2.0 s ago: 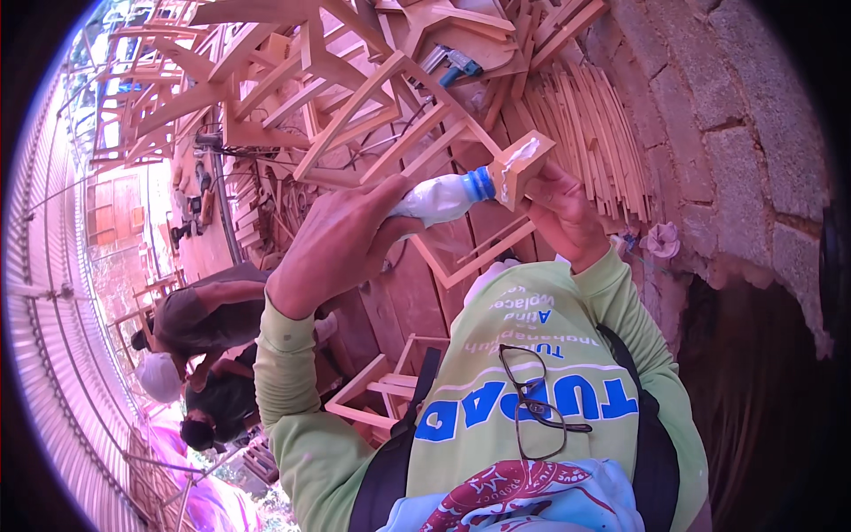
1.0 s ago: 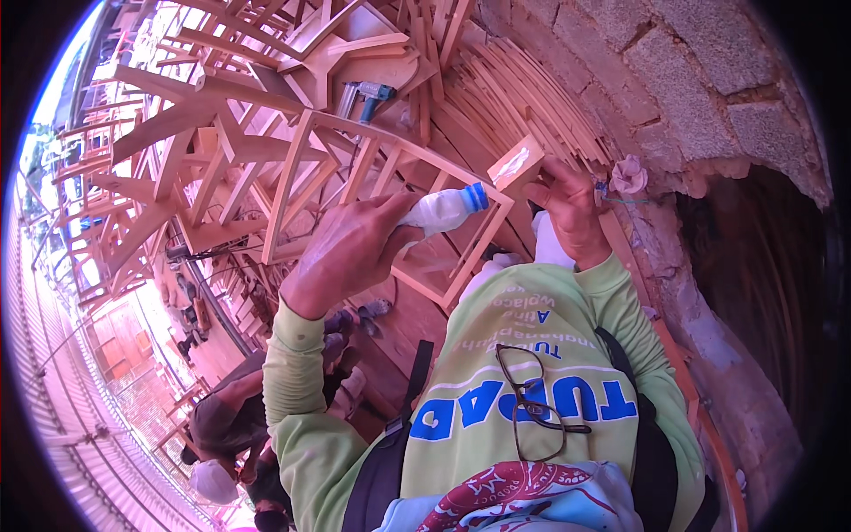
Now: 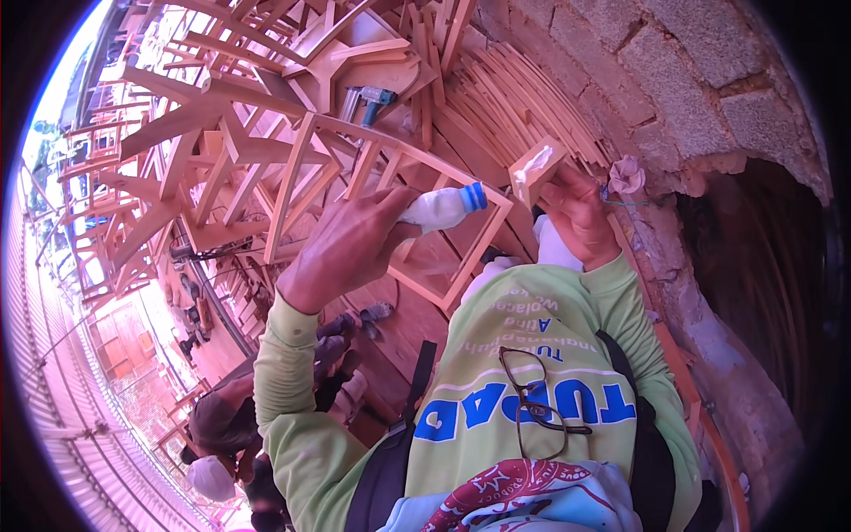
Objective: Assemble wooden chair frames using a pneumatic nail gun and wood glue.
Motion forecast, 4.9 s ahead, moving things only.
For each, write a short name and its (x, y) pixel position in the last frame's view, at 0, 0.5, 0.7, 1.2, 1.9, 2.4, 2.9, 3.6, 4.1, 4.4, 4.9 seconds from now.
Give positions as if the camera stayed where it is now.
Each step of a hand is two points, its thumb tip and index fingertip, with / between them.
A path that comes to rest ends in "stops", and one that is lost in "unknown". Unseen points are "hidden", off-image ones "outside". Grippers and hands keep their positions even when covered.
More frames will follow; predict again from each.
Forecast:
white glue bottle with blue cap: (439, 209) (459, 195) (465, 182) (534, 135) (551, 132) stops
small wooden corner block: (537, 172) (542, 183) (539, 200) (546, 224) (558, 225) (520, 217) (470, 213) (502, 209) (502, 206) (504, 205) hidden
left hand: (412, 231)/(415, 202) (437, 222)/(440, 192) (465, 197)/(461, 173) (532, 141)/(530, 129) (545, 128)/(539, 118) (505, 205)/(510, 199) (470, 221)/(471, 209) (502, 214)/(501, 210) (503, 213)/(502, 208) stops
right hand: (546, 188)/(535, 162) (561, 188)/(543, 162) (559, 201)/(540, 184) (555, 225)/(544, 218) (567, 222)/(555, 218) (526, 219)/(521, 193) (525, 199)/(529, 187) (520, 200)/(521, 193) (518, 200)/(519, 193) (515, 199)/(515, 192) (494, 205)/(511, 189)

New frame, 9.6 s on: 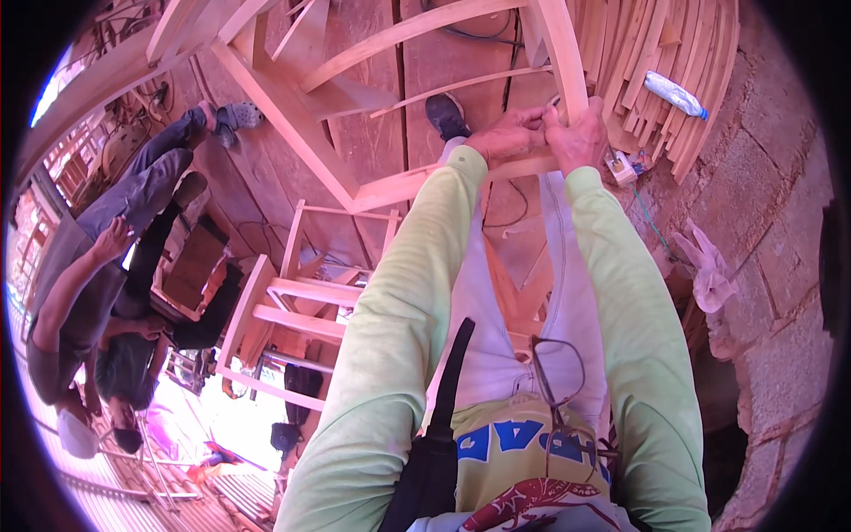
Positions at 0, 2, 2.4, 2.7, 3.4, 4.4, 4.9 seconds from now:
left hand: (557, 141)/(563, 128) (541, 157)/(536, 136) (542, 154)/(536, 145) (548, 152)/(545, 141) unknown
right hand: (550, 108)/(583, 107) (553, 115)/(585, 112) (552, 116)/(584, 110) (554, 118)/(583, 112) (539, 113)/(568, 110) (529, 132)/(553, 124) (526, 125)/(553, 117)

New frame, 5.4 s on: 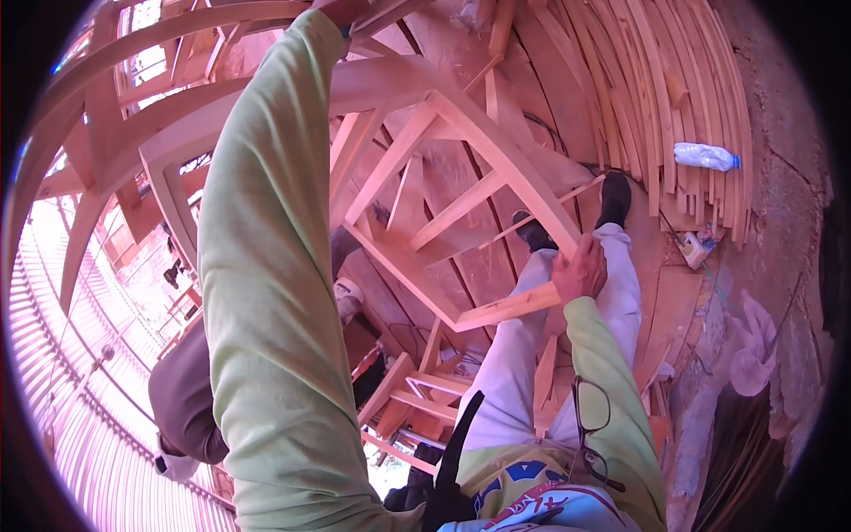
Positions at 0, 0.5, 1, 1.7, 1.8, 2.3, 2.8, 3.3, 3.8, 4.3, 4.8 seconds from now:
teal and silver pneumatic nail gun: outside (284, 9) (249, 45) (126, 115) (100, 155) (131, 207) (190, 303) (241, 335) (336, 313) (379, 251) (374, 224)
left hand: (346, 4)/outside (338, 15)/outside outside (146, 130)/(154, 104) (131, 153)/(131, 127) (161, 217)/(156, 196) (204, 315)/(194, 302) (250, 340)/(247, 335) (351, 335)/(326, 320) (402, 268)/(388, 248) (402, 233)/(375, 219)
right hand: (563, 252)/(582, 238) (555, 254)/(573, 242) (559, 260)/(575, 249) (565, 259)/(584, 248) (566, 257)/(584, 247) (573, 253)/(591, 244) (572, 247)/(592, 240) (585, 242)/(610, 228) (578, 240)/(603, 229) (586, 230)/(610, 219) (581, 220)/(609, 206)

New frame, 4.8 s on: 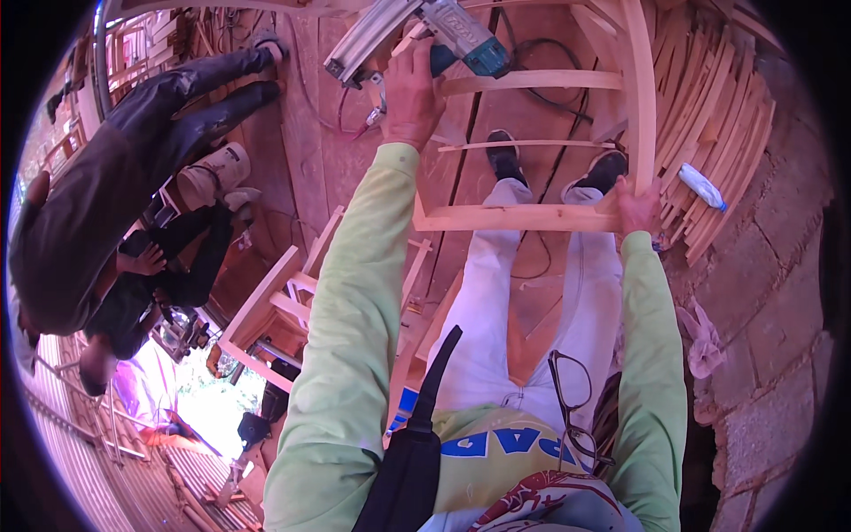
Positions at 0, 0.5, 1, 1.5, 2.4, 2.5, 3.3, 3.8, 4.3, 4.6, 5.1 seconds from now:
teal and silver pneumatic nail gun: (423, 47) (420, 43) (408, 33) (413, 49) stops
left hand: (443, 77)/(436, 40) (440, 79)/(429, 44) (436, 67)/(418, 37) (496, 117)/(487, 95) (608, 213)/(613, 201) (607, 213)/(614, 200) (608, 212)/(614, 205) (617, 208)/(617, 204) (622, 204)/(624, 202) (622, 207)/(621, 206) (619, 209)/(618, 207)
right hand: (620, 177)/(645, 181) (620, 180)/(645, 184) (621, 180)/(646, 184) (620, 181)/(646, 186) (629, 185)/(642, 190) (629, 192)/(641, 190) (629, 202)/(638, 193) (629, 200)/(639, 191) (623, 189)/(645, 190) stops

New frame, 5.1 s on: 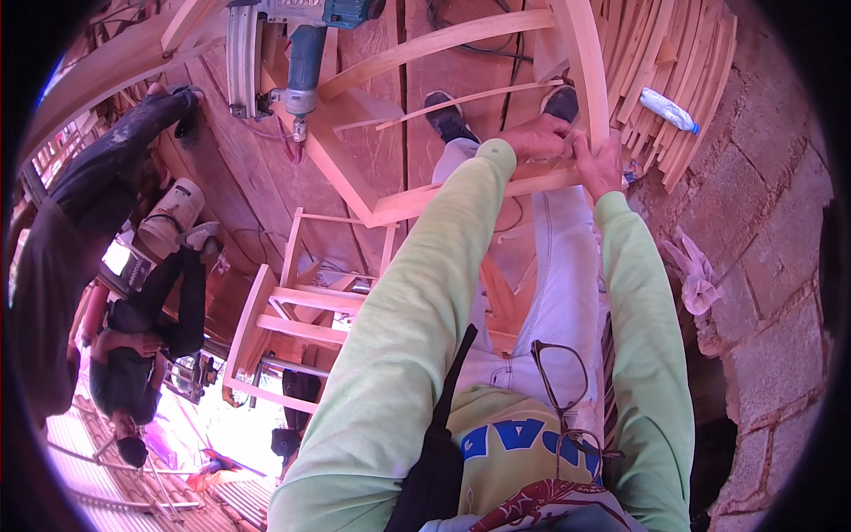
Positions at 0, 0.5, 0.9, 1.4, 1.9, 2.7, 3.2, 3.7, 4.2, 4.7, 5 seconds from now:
teal and silver pneumatic nail gun: (298, 49) (298, 49) (298, 49) (298, 49) (298, 33) (356, 74) (469, 147) (480, 149) stops
left hand: (576, 152)/(574, 149) (567, 159)/(571, 157) (563, 159)/(556, 152) (553, 159)/(553, 153) (348, 70)/(290, 43) (346, 122)/(312, 53) (481, 148)/(475, 140) (487, 141)/(486, 146) stops

